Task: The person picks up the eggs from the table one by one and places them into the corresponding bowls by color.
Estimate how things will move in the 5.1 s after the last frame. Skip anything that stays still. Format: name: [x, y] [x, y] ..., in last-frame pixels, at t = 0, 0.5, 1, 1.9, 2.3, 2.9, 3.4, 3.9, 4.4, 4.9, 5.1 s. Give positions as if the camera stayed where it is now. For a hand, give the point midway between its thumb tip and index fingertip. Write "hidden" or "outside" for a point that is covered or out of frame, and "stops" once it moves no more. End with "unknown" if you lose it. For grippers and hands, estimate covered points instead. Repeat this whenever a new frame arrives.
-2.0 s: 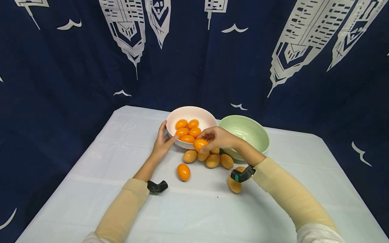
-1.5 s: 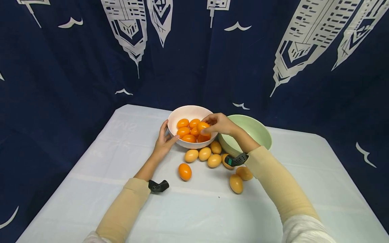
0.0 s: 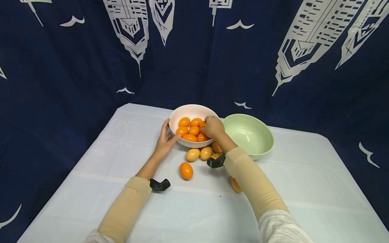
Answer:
orange egg: [187, 171] [187, 171] [187, 171] [187, 171] [187, 171] [185, 171] [185, 171] [186, 168] [188, 156] [192, 138] [193, 134]
right hand: [208, 127] [207, 124] [206, 125] [194, 148] [190, 162] [188, 172] [187, 172] [188, 169] [190, 156] [195, 138] [196, 133]

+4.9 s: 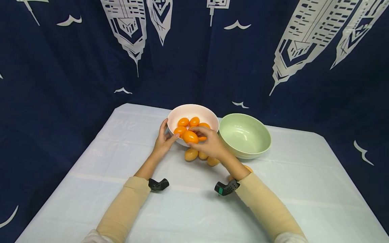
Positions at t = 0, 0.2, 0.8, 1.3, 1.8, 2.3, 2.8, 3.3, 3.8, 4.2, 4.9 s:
orange egg: [190, 137] [192, 133] [193, 128] [193, 129] [193, 133] stops
right hand: [193, 138] [194, 133] [196, 127] [197, 130] [196, 134] [196, 134] [197, 129] [205, 127] [219, 124] [232, 127] [260, 133]

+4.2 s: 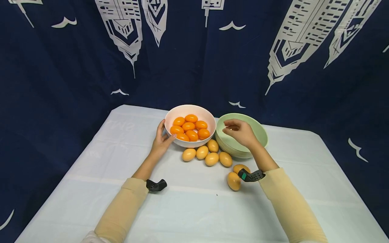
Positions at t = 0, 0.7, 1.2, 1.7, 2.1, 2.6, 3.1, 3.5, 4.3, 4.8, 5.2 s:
tan egg: [188, 155] [188, 155] [188, 155] [188, 155] [188, 155] [188, 155] [189, 154] [189, 154] [190, 155] [203, 150] [217, 147]
left hand: [174, 127] [174, 127] [174, 127] [174, 127] [174, 126] [175, 135] [192, 154] [193, 155] [195, 155] [209, 152] [222, 148]
right hand: [228, 127] [256, 132] [271, 134] [268, 141] stops

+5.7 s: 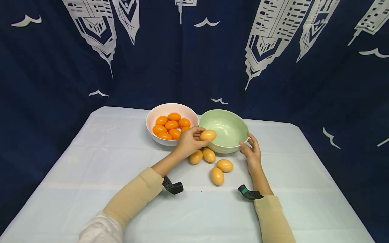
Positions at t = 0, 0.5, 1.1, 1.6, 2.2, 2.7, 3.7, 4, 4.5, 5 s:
tan egg: [208, 136] [218, 132] [222, 130] [221, 136] [219, 135] [221, 137] [225, 139] stops
left hand: [212, 137] [223, 132] [227, 130] [224, 136] [224, 133] [221, 132] [202, 148] [195, 153] [189, 153] [193, 151]

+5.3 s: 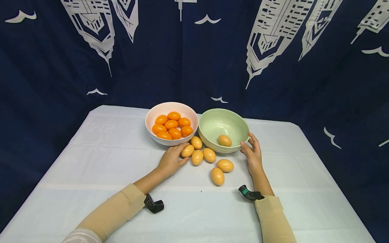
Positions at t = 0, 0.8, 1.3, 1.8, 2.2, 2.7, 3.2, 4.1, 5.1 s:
tan egg: [187, 151] [187, 150] [192, 144] [201, 136] [209, 130] [217, 123] [223, 123] [220, 132] [216, 137]
left hand: [193, 151] [192, 149] [197, 144] [207, 136] [215, 130] [224, 123] [229, 123] [224, 132] [226, 132]

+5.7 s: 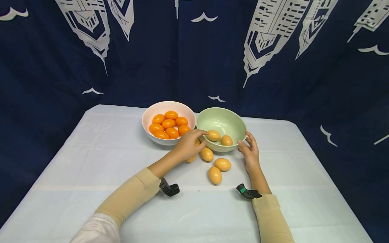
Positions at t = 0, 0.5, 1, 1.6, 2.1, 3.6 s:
tan egg: [191, 159] [191, 159] [189, 155] [189, 155] [189, 155] [205, 139]
left hand: [211, 138] [198, 152] [197, 154] [195, 155] [194, 155] [210, 140]

